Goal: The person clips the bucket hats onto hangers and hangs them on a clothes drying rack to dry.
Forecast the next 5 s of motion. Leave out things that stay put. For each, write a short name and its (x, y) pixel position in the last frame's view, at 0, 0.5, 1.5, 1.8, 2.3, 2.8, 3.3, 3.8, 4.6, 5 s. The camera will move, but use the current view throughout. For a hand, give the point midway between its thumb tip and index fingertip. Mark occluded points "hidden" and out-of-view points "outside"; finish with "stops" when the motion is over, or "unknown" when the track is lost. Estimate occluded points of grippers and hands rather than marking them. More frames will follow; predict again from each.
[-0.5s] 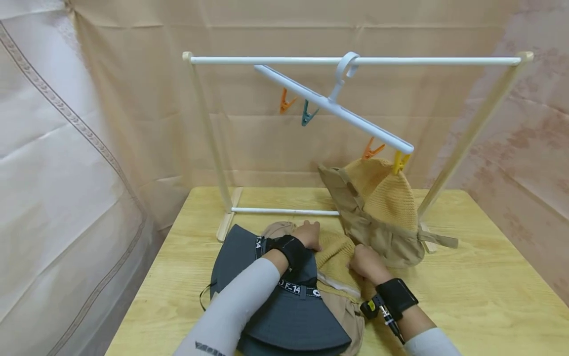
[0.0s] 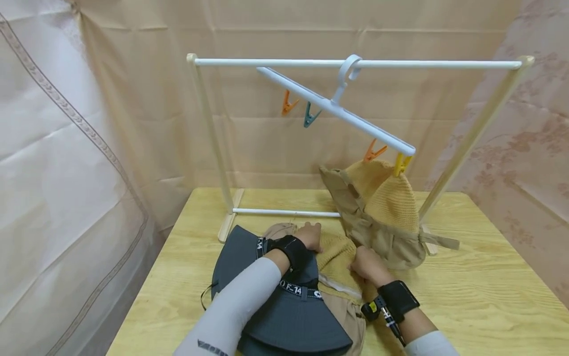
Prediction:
tan woven bucket hat with fabric brim: (338, 271) (338, 270) (338, 272) (339, 269) (343, 263) (343, 261) (345, 255) (347, 251) (349, 246) (348, 242)
left hand: (323, 239) (323, 240) (323, 238) (317, 229) (323, 220) (324, 214) (327, 205) (326, 206) (326, 197) (324, 193)
right hand: (352, 269) (352, 270) (355, 258) (355, 253) (356, 240) (355, 233) (355, 223) (357, 218) (356, 210) (356, 204)

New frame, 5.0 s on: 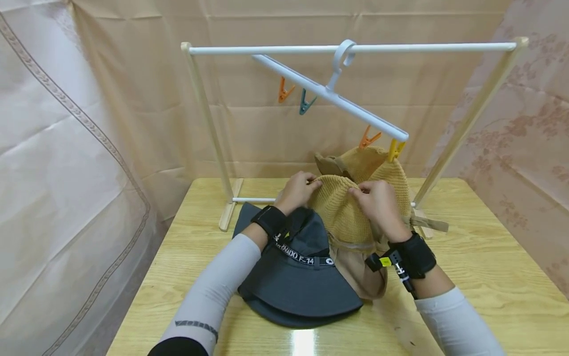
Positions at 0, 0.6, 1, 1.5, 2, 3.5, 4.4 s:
tan woven bucket hat with fabric brim: (345, 227) (351, 221) (353, 217) (356, 214) (358, 212) (362, 209) (365, 211)
left hand: (321, 182) (326, 177) (327, 174) (329, 172) (329, 168) (347, 147) (363, 137)
right hand: (351, 191) (357, 184) (357, 179) (358, 176) (358, 172) (365, 169) (368, 172)

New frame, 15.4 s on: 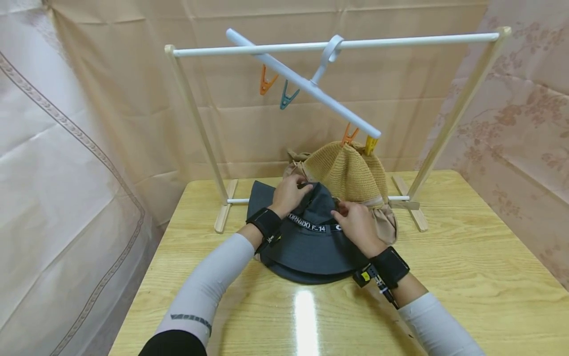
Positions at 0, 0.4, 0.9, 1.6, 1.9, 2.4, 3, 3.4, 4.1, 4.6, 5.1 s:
dark gray bucket hat with lettered band: (311, 233) (311, 233) (311, 234) (308, 243) (305, 251) (303, 258) stops
left hand: (311, 183) (310, 181) (310, 186) (309, 201) (307, 209) (304, 220) (302, 224) stops
right hand: (336, 208) (334, 210) (332, 213) (328, 222) (327, 231) (326, 237) (325, 242) stops

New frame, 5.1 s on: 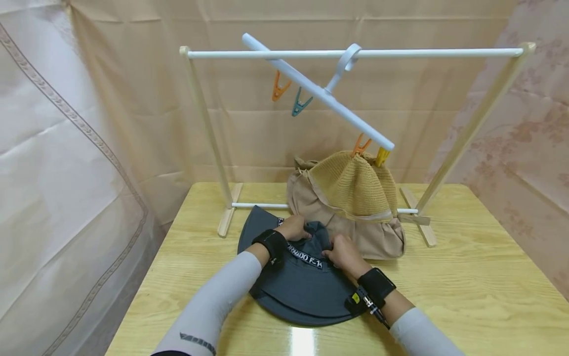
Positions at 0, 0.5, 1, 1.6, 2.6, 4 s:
left hand: (309, 235) (308, 236) (308, 235) (309, 235) (302, 226) (301, 217)
right hand: (328, 254) (328, 254) (328, 253) (329, 253) (326, 243) (322, 228)

